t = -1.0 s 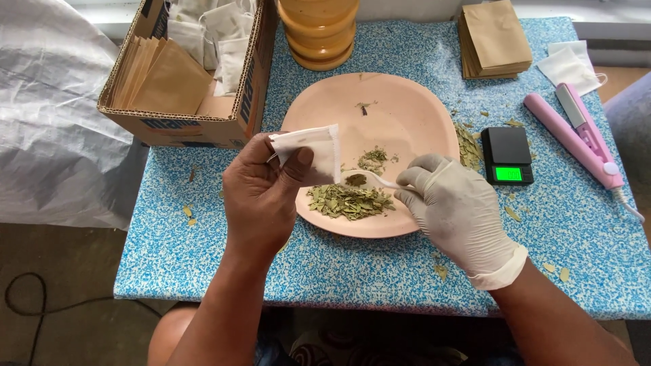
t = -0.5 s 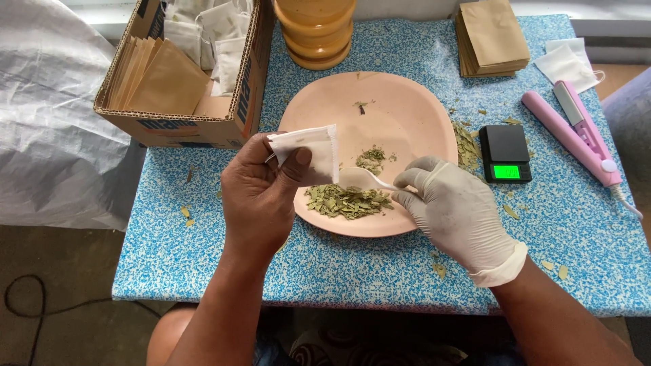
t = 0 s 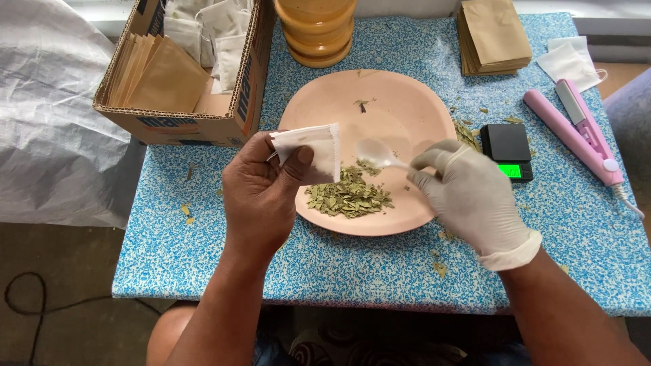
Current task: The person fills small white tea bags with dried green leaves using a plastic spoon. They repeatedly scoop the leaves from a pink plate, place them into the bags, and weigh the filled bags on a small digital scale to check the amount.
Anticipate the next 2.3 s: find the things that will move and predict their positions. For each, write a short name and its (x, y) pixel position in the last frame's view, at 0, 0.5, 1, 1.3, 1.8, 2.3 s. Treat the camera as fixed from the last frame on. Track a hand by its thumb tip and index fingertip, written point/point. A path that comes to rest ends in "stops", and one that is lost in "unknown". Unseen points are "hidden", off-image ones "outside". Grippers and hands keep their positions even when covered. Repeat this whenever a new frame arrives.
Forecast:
small white tea bag: (310, 154) (313, 155) (327, 165) (341, 176) (348, 183) (356, 196)
white plastic spoon: (388, 159) (393, 146) (406, 128) (388, 143) (386, 155) (381, 185)
left hand: (308, 152)/(309, 142) (311, 154)/(312, 139) (320, 161)/(315, 173) (329, 169)/(324, 183) (337, 177)/(332, 185) (354, 182)/(350, 174)
right hand: (408, 176)/(412, 171) (412, 161)/(418, 154) (429, 147)/(431, 134) (424, 157)/(429, 140) (422, 160)/(424, 147) (408, 183)/(404, 181)

